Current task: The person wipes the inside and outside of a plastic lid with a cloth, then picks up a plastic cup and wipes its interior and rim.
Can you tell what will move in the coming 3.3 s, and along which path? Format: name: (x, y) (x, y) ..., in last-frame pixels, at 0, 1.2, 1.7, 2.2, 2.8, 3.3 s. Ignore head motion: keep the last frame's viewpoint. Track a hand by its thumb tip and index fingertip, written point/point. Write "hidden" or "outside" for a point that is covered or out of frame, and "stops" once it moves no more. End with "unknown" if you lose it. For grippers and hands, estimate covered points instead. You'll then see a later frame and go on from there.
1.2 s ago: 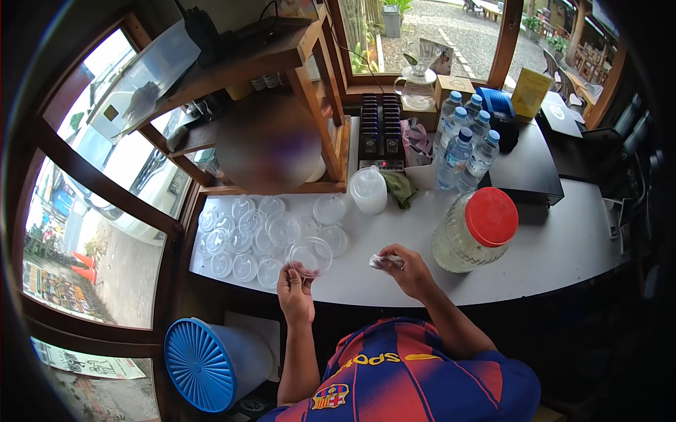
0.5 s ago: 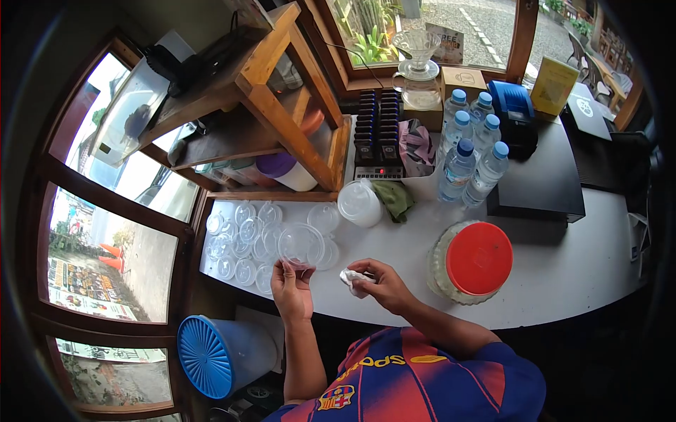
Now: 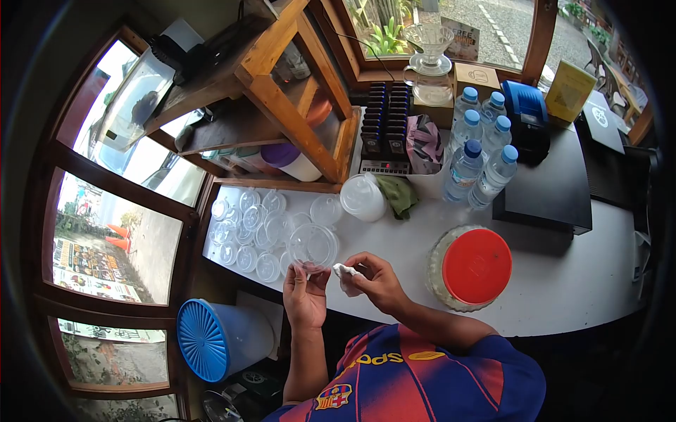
clear round plastic lid: (313, 247) (293, 269) (308, 254) (318, 252) (297, 267) (297, 282)
small crumpled white cloth: (346, 276) (324, 268) (334, 280) (356, 270) (325, 287) (318, 283)
left hand: (296, 267)/(302, 264) (273, 287)/(275, 278) (291, 274)/(298, 268) (306, 275)/(310, 269) (282, 288)/(285, 278) (273, 286)/(282, 278)
right hand: (349, 276)/(345, 266) (320, 261)/(324, 258) (331, 271)/(328, 266) (349, 274)/(348, 268) (319, 289)/(320, 283) (322, 287)/(318, 270)

